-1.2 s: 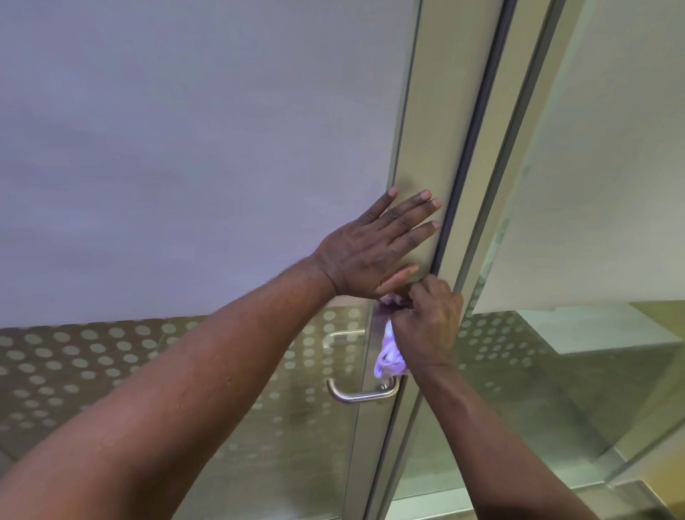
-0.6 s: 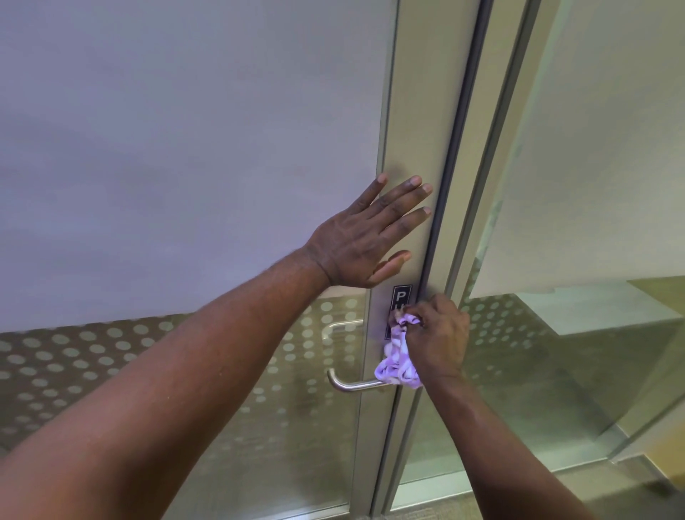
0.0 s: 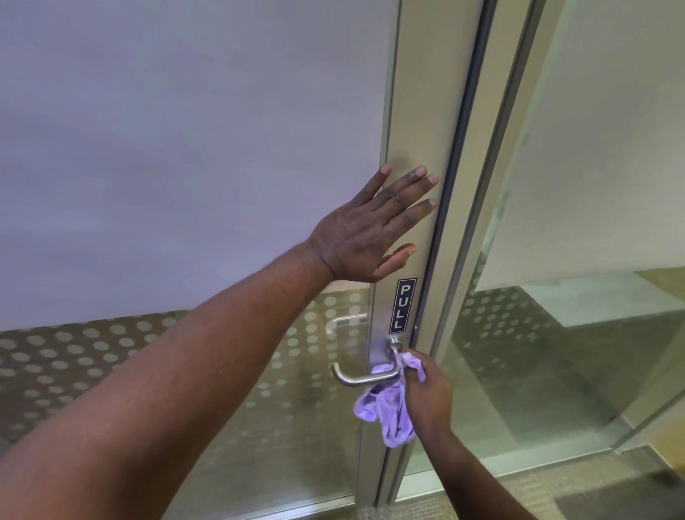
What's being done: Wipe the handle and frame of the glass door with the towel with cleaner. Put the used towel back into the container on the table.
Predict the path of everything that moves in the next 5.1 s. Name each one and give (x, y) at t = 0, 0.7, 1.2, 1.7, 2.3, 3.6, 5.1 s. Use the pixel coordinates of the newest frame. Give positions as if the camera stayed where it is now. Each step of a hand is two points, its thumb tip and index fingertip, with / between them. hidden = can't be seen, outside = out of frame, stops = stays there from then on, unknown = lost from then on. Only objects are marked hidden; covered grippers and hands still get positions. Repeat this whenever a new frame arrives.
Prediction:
purple and white striped towel: (390, 405) (329, 417) (374, 438) (463, 405) (510, 380) outside outside
left hand: (410, 235)/(424, 188) (411, 237)/(426, 190) (415, 235)/(433, 190) (475, 339)/(459, 296) (498, 336)/(489, 321) outside outside
right hand: (410, 369)/(401, 358) (352, 389)/(330, 382) (402, 404)/(390, 390) (495, 353)/(466, 339) (543, 367)/(515, 335) outside outside

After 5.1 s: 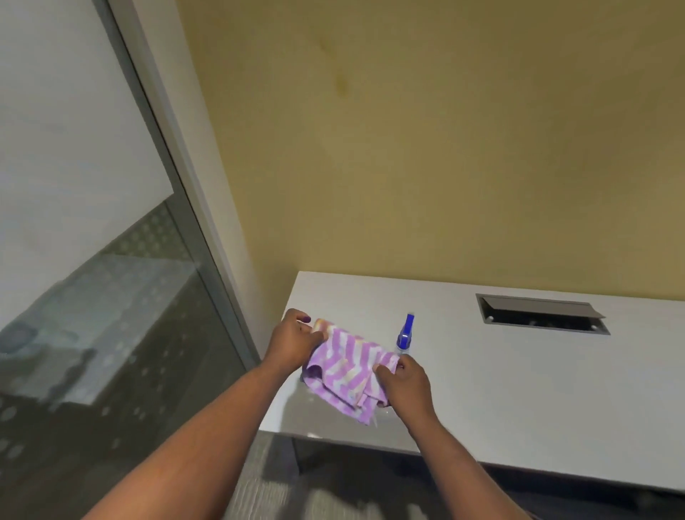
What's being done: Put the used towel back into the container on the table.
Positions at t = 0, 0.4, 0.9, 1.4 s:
purple and white striped towel: (348, 370) (357, 368) (357, 377) (362, 382)
left hand: (324, 334)/(309, 323) (344, 337)/(345, 329) (357, 356)/(365, 349) (367, 362)/(367, 358)
right hand: (380, 364)/(384, 368) (375, 372)/(386, 374) (373, 376)/(376, 385) (376, 378)/(374, 388)

